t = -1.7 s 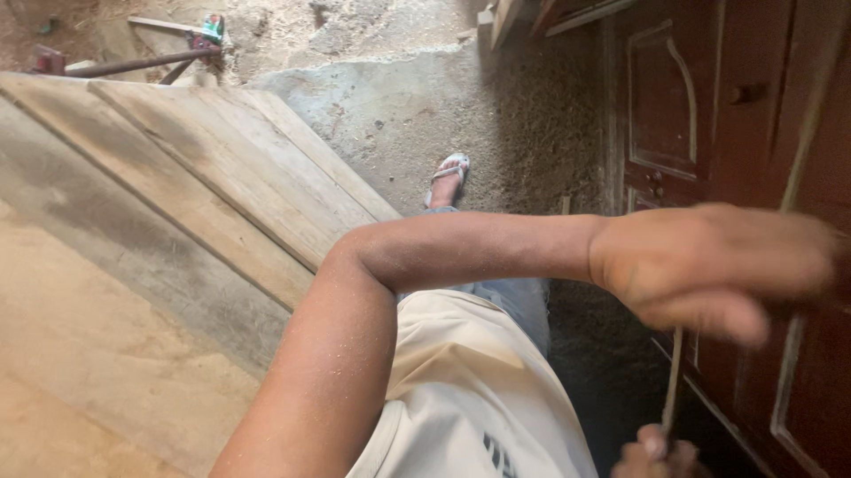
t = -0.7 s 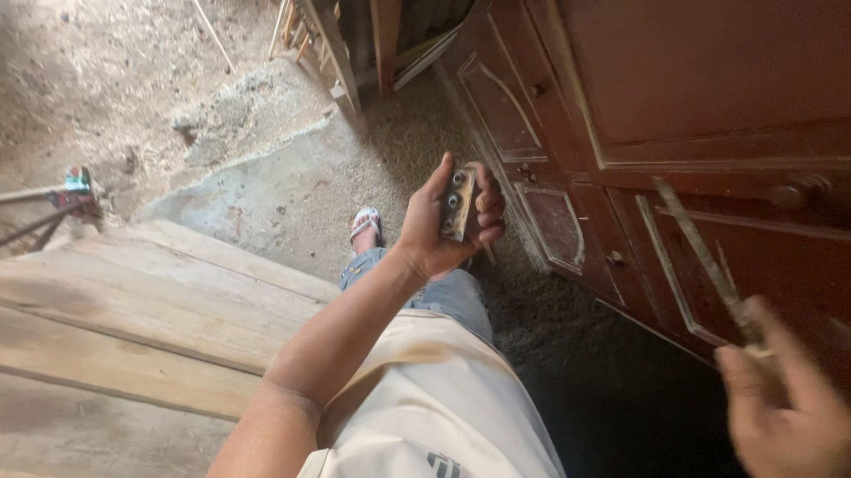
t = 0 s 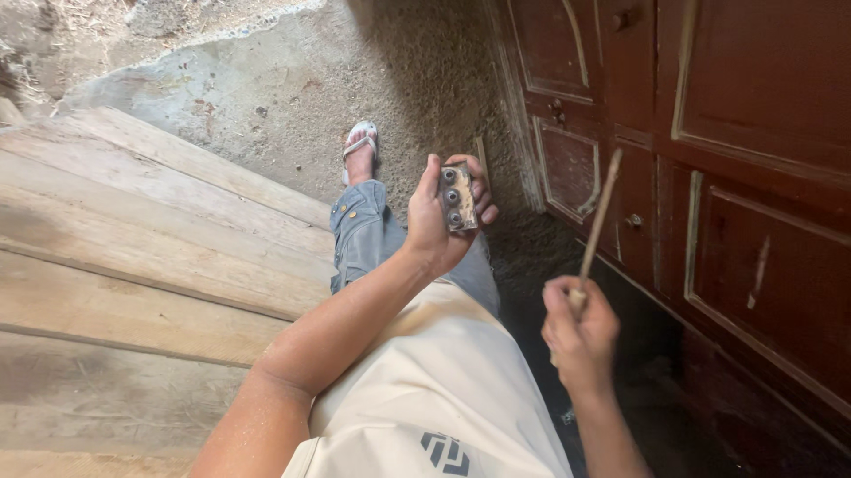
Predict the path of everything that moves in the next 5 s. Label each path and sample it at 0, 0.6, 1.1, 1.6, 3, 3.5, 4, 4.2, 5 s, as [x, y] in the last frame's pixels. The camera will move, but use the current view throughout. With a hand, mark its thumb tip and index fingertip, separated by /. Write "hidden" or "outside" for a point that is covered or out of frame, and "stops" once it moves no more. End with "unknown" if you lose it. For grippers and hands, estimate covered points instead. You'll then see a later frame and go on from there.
metal planer blade holder with three holes: [459, 198] [458, 201] [474, 200] [473, 192] hidden [510, 95] [416, 4] outside outside
long screwdriver with wooden handle: [593, 239] [496, 182] [507, 175] [503, 151] hidden hidden hidden hidden hidden
left hand: [433, 153]/[468, 170] [429, 166]/[467, 178] [454, 167]/[481, 176] [464, 173]/[476, 170] unknown
right hand: [550, 292]/[549, 294] [459, 224]/[474, 227] [470, 224]/[480, 230] [462, 219]/[467, 206] unknown

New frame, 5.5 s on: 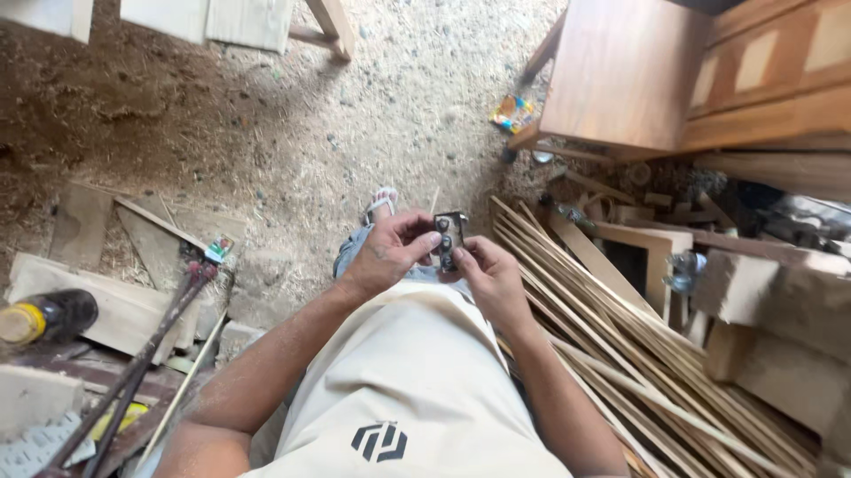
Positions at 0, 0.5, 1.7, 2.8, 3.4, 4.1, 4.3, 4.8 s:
metal planer blade holder with three holes: [449, 242] outside outside outside outside outside outside outside
left hand: [437, 239]/[443, 235] outside outside outside outside outside outside outside
right hand: [456, 253]/[449, 254] [517, 12]/outside outside outside outside outside outside outside

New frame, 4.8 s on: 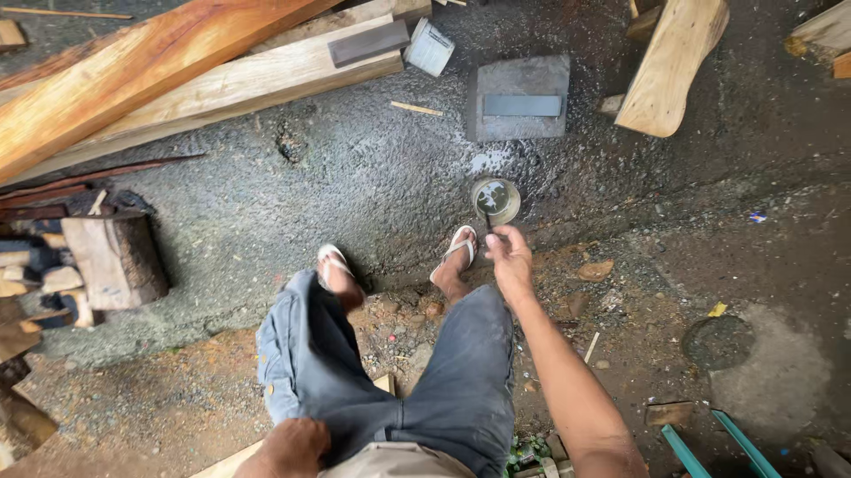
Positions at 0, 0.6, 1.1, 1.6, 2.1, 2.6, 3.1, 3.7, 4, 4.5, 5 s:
metal planer blade holder with three holes: [488, 226] [502, 208] [521, 218] [384, 52] [392, 54] [380, 57] [396, 54] [392, 55] [413, 38] stops
left hand: [318, 454]/[320, 443] [301, 114]/[297, 99] [351, 68]/[337, 35] [353, 73]/[341, 43] stops
right hand: [489, 239]/[491, 231] [497, 210]/[510, 209] [515, 221]/[525, 214] [393, 64]/[388, 51] [380, 63]/[392, 53] [366, 52]/[385, 43] [379, 56]/[392, 50] [380, 59]/[393, 50] [378, 50]/[392, 40] [383, 50]/[394, 40] [399, 44]/[419, 37]

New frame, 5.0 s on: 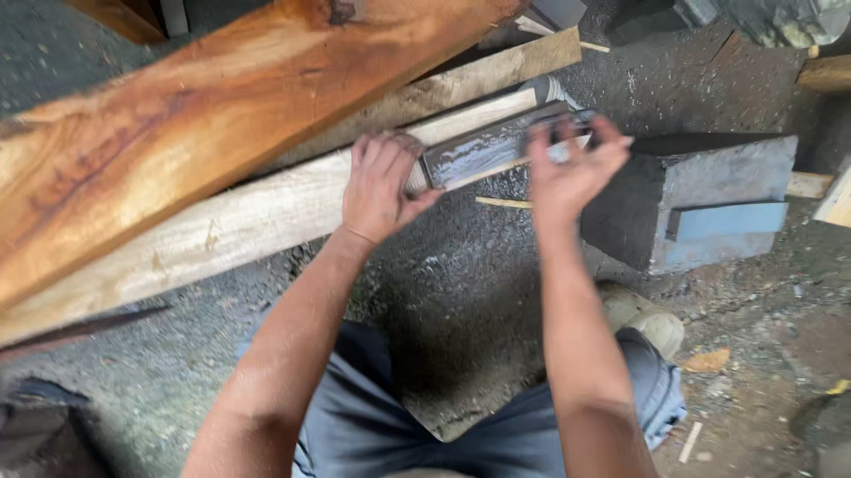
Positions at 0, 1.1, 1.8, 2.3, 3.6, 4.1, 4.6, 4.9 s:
metal planer blade holder with three holes: [564, 129] [564, 194] [603, 252] [626, 326] outside hidden hidden hidden
left hand: [442, 192]/[419, 150] [432, 188]/[414, 146] [418, 182]/[399, 144] [394, 183]/[377, 149] [456, 239]/[421, 195] unknown
right hand: [528, 139]/[566, 127] [620, 197]/[571, 183] [650, 259]/[605, 239] [628, 325]/[624, 326] outside unknown

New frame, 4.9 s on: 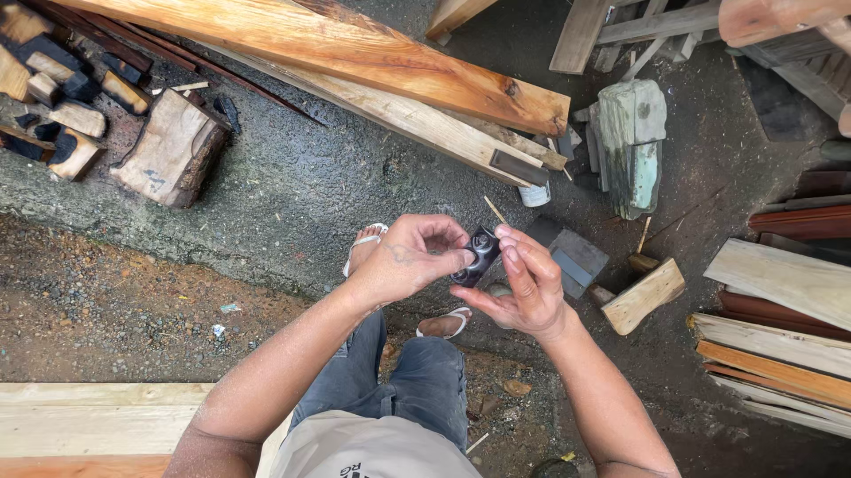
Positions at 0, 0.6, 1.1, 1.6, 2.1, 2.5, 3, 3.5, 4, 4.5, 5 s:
metal planer blade holder with three holes: [476, 258] [477, 268] hidden hidden hidden [189, 440] [24, 346] outside outside outside outside
left hand: [467, 260]/[466, 252] [453, 271]/[452, 260] [410, 315]/[400, 311] [263, 422]/[229, 397] outside [261, 447]/[269, 442] outside/[145, 468] [14, 462]/[46, 451] outside outside outside
right hand: [453, 295]/[508, 252] [452, 305]/[521, 237] [557, 428]/[570, 411] [643, 377]/[637, 368] [284, 403]/[272, 380] [194, 413]/[182, 438] [42, 361]/[15, 339] outside outside outside outside

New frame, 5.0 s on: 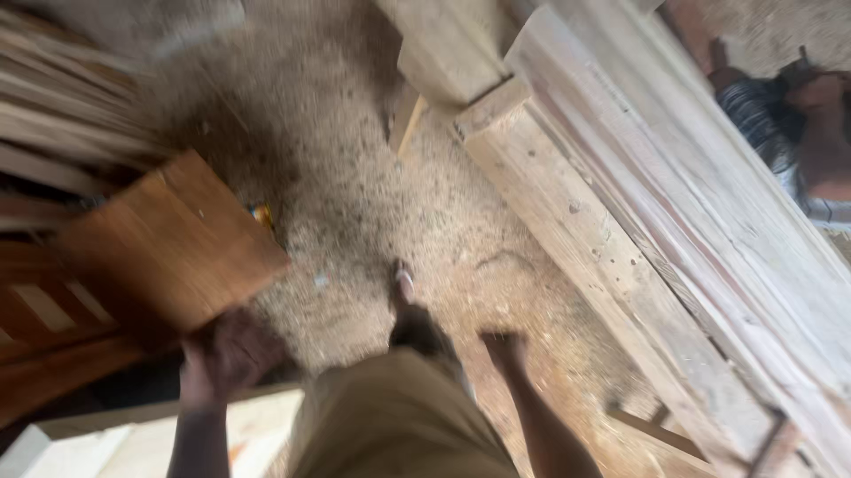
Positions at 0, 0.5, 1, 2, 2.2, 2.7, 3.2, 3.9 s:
metal planer blade holder with three holes: [497, 337] [405, 29] outside outside outside outside outside outside
left hand: [250, 325]/[274, 306] [243, 211]/[250, 232] outside outside outside outside outside outside
right hand: [465, 318]/[472, 322] [391, 52]/[411, 9] outside outside outside outside outside outside

